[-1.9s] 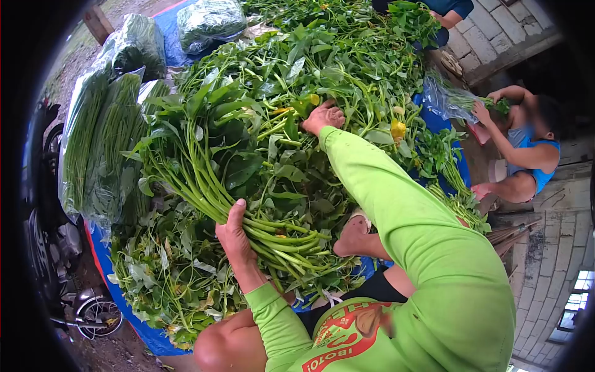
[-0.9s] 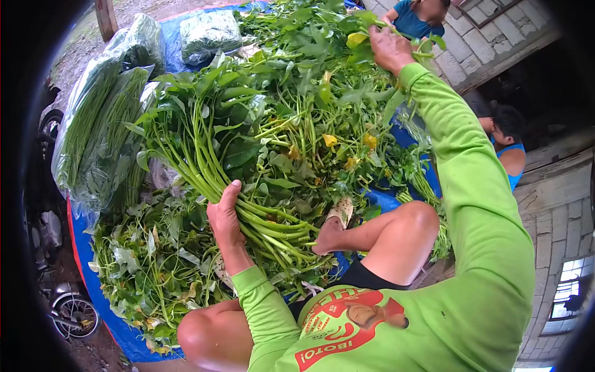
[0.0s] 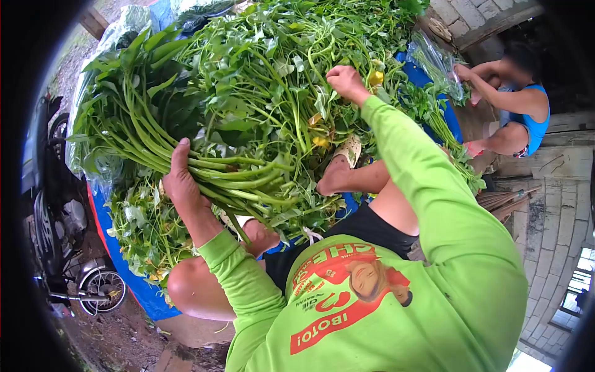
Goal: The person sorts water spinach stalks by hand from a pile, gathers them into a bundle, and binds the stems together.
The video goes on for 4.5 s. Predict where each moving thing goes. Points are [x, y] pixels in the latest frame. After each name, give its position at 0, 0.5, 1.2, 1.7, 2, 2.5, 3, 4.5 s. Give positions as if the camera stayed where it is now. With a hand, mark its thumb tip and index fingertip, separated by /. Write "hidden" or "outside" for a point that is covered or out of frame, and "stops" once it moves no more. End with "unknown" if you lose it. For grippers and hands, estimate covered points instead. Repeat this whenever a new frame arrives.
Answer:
bundle of water spinach: [169, 156] [232, 137] [260, 147] [273, 150] [272, 154] [231, 156] [203, 158] [195, 161]
single water spinach stalk: [318, 63] [340, 34] [332, 2] [273, 129] hidden hidden hidden hidden
single water spinach stalk: hidden hidden hidden hidden hidden hidden [291, 120] [269, 89]
left hand: [185, 140]/[190, 146] [250, 130]/[251, 133] [278, 143]/[280, 145] [284, 151]/[289, 151] [287, 151]/[284, 150] [251, 152]/[246, 152] [221, 149]/[220, 151] [209, 151]/[208, 154]
right hand: [329, 80]/[328, 79] [341, 36]/[338, 35] [355, 31]/[352, 20] [293, 157]/[296, 150] [293, 166]/[293, 159] [278, 161]/[273, 156] [303, 118]/[303, 118] [279, 91]/[283, 92]

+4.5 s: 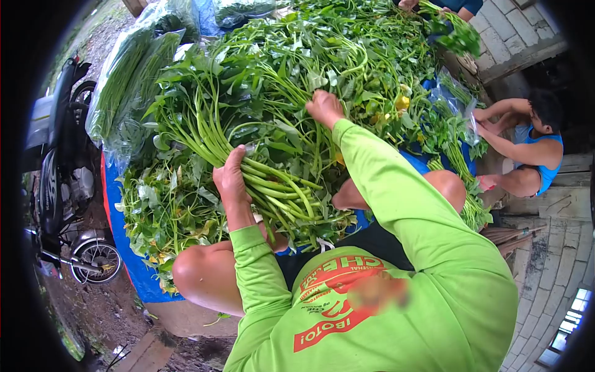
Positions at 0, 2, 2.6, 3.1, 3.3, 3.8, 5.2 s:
bundle of water spinach: [223, 153] [257, 143] [255, 155] [223, 158] [233, 159] [163, 167] [409, 197]
single water spinach stalk: [302, 98] [265, 110] hidden hidden hidden hidden hidden
left hand: [239, 147]/[237, 149] [286, 151]/[276, 137] [270, 151]/[270, 148] [234, 154]/[245, 150] [247, 161]/[255, 153] [155, 160]/[178, 148] [349, 190]/[348, 177]
right hand: [311, 102]/[315, 103] [274, 147]/[268, 128] [308, 193]/[307, 185] [367, 194]/[362, 182] [343, 204]/[343, 192] [361, 239]/[363, 217] [387, 185]/[390, 171]

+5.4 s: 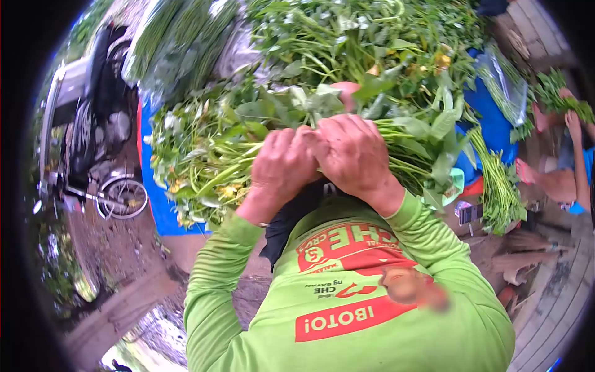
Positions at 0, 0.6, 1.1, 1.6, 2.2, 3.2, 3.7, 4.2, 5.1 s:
bundle of water spinach: [335, 144] [319, 169] [317, 170] [308, 176] [306, 172] [308, 177] [331, 171] [339, 165] [358, 156]
left hand: [312, 150]/[307, 137] [281, 177]/[274, 153] [307, 180]/[303, 159] [280, 165]/[277, 159] [263, 145]/[248, 126] [277, 170]/[271, 151] [312, 144]/[294, 144] [311, 141]/[300, 141] [314, 127]/[311, 133]
right hand: [309, 135]/[327, 129] [326, 187]/[323, 161] [317, 205]/[303, 188] [321, 170]/[315, 161] [315, 168]/[330, 152] [326, 165]/[334, 153] [337, 168]/[345, 154] [344, 163]/[346, 158] [337, 160]/[338, 154]

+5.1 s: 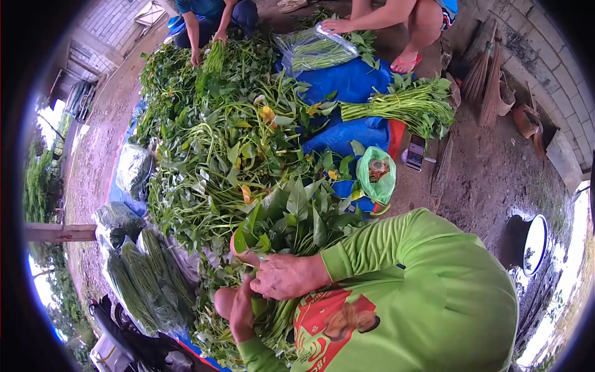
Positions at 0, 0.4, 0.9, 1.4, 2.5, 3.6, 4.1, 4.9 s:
bundle of water spinach: [284, 265] [292, 265] [286, 289] [285, 294] [275, 299] [264, 292] [267, 292] [262, 299]
left hand: [248, 281]/[254, 281] [266, 281]/[260, 265] [247, 283]/[270, 275] [273, 278]/[288, 278] [259, 292]/[267, 282] [258, 293]/[248, 271] [274, 304]/[234, 280] [259, 315]/[236, 294]
right hand: [269, 290]/[268, 285] [270, 287]/[271, 278] [270, 281]/[274, 261] [295, 303]/[278, 293] [280, 301]/[269, 298] [253, 330]/[239, 328] [279, 289]/[243, 273] [280, 281]/[246, 278]

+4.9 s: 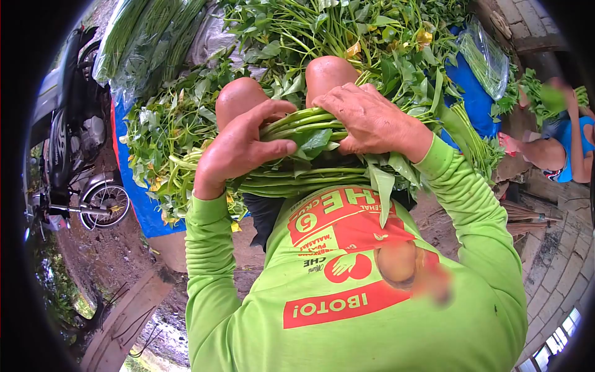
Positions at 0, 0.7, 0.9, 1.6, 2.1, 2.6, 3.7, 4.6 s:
bundle of water spinach: [311, 138] [310, 135] [311, 137] [345, 135] [359, 139] [363, 152] [283, 137] [265, 106]
left hand: [294, 150]/[292, 102] [290, 158]/[288, 110] [298, 149]/[291, 113] [302, 149]/[311, 126] [312, 159]/[320, 126] [328, 182]/[332, 141] [225, 145]/[242, 115] [257, 133]/[244, 83]
right hand: [343, 142]/[318, 101] [324, 138]/[318, 118] [324, 139]/[314, 114] [391, 124]/[370, 95] [418, 134]/[399, 102] [476, 121]/[473, 100] [284, 147]/[268, 115] [271, 127]/[240, 68]

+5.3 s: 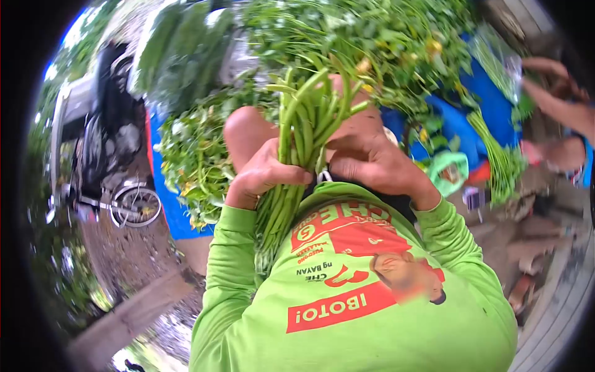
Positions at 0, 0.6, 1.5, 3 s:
bundle of water spinach: [286, 181] [310, 184] [310, 169] [313, 154]
left hand: [305, 179]/[317, 156] [350, 171]/[331, 151] [353, 169]/[333, 130] [345, 137]/[338, 127]
right hand: [332, 169]/[318, 153] [404, 128]/[394, 110] [375, 157]/[393, 142] [336, 82]/[337, 80]

